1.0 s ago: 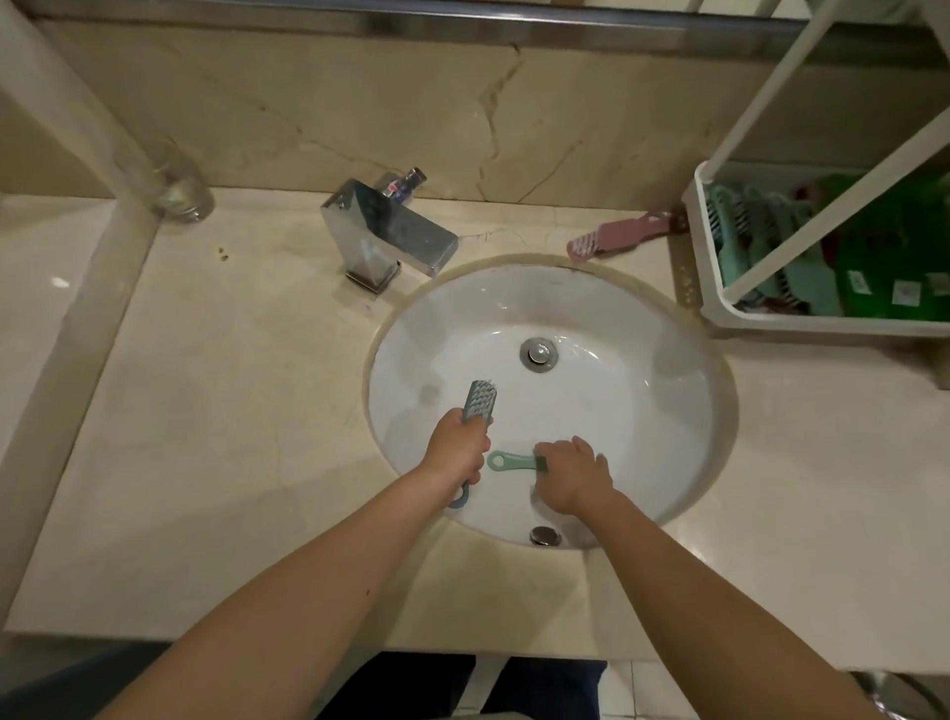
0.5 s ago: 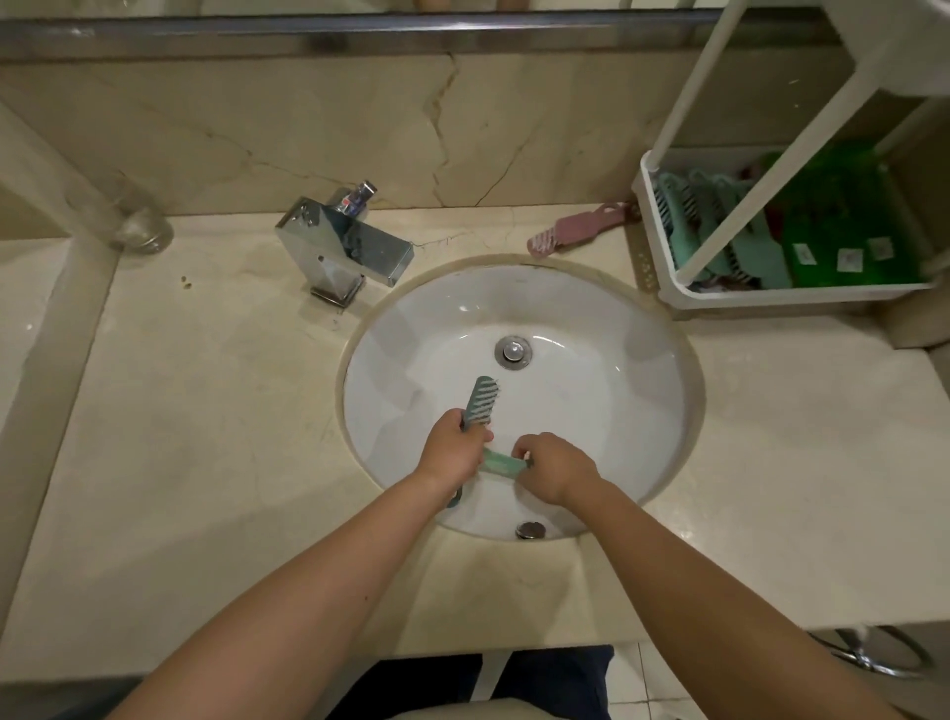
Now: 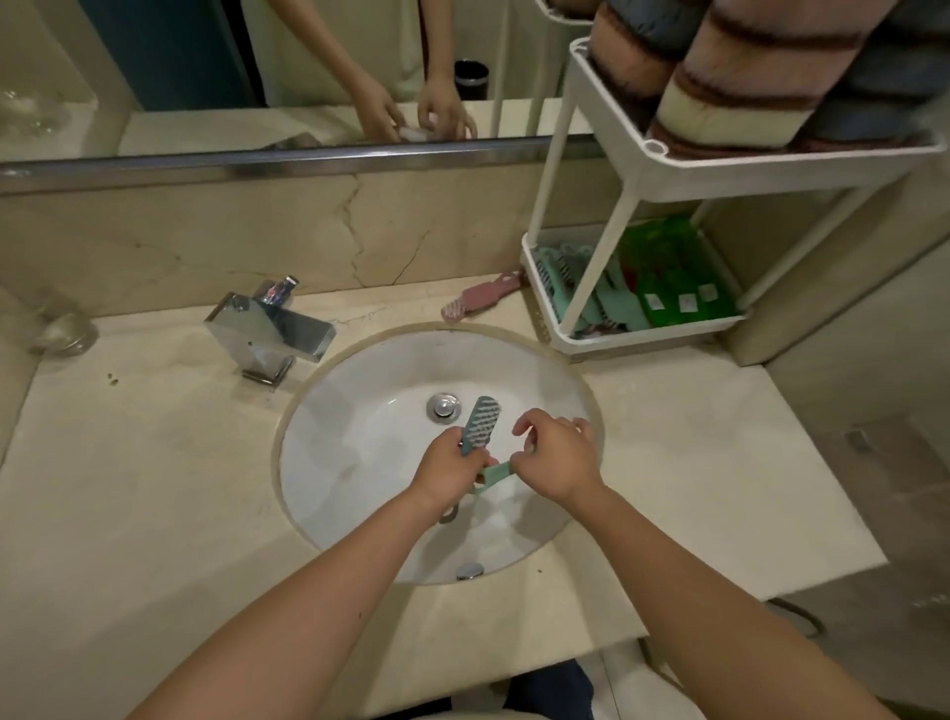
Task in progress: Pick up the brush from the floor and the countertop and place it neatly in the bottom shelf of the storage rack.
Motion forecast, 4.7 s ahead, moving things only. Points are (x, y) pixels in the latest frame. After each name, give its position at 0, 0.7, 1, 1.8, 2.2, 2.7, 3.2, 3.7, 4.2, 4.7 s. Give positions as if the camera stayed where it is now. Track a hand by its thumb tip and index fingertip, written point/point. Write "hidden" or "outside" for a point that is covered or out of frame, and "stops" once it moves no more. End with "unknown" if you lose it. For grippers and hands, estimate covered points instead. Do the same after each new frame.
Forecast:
blue scrub brush: (468, 454) (602, 391) (625, 351) (594, 290) (607, 279) stops
light green scrub brush: (509, 469) (645, 362) (659, 319) (617, 285) (624, 279) stops
pink scrub brush: (478, 300) (478, 300) (478, 300) (478, 300) (478, 300) (478, 300) (478, 300) (478, 300) (467, 303) (454, 335)
pink scrub brush: (494, 290) (494, 290) (494, 290) (494, 290) (494, 290) (494, 290) (494, 290) (494, 290) (487, 290) (481, 352)
left hand: (480, 451)/(485, 450) (635, 377)/(623, 373) (663, 333)/(645, 325) (605, 273)/(594, 252) (613, 281)/(610, 272) (561, 352)/(573, 338) (452, 341)/(457, 331) (445, 327)/(438, 321) (427, 325)/(430, 311) (464, 304)/(468, 308)
right hand: (519, 458)/(514, 436) (666, 355)/(688, 327) (664, 327)/(658, 337) (622, 277)/(631, 295) (638, 283)/(632, 289) (601, 357)/(593, 369) (486, 352)/(477, 328) (480, 320)/(464, 291) (458, 317)/(451, 302) (459, 330)/(450, 324)

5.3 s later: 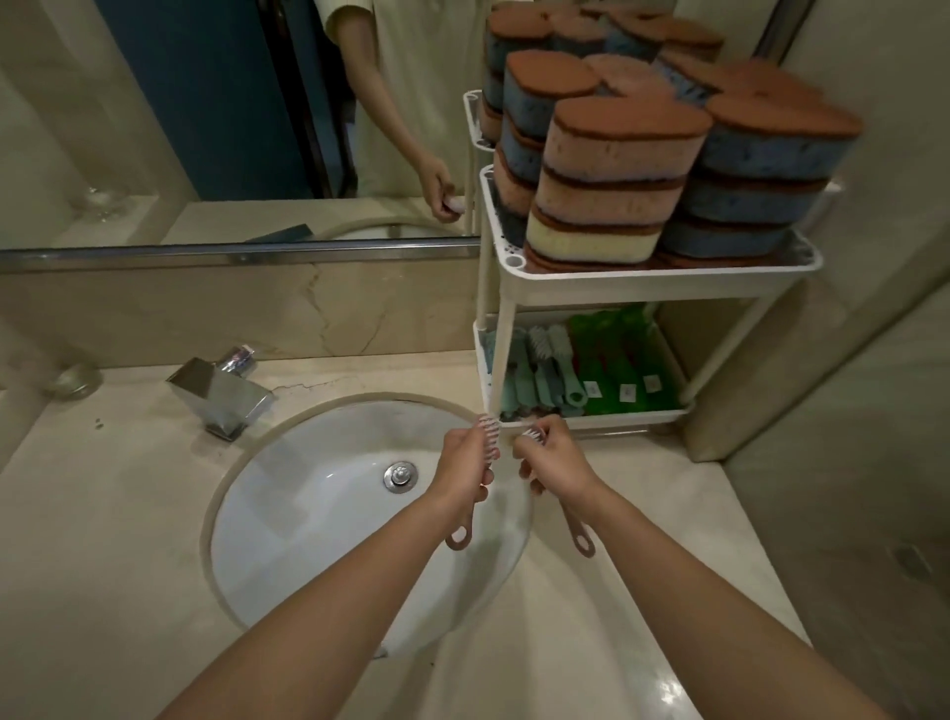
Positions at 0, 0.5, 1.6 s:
pink scrub brush: (475, 481) (540, 440) (529, 369)
pink scrub brush: (561, 491) (608, 445) (554, 367)
left hand: (478, 446)/(493, 449) (543, 404)/(546, 403) (521, 360)/(502, 330)
right hand: (512, 444)/(523, 433) (589, 376)/(583, 377) (547, 353)/(532, 348)

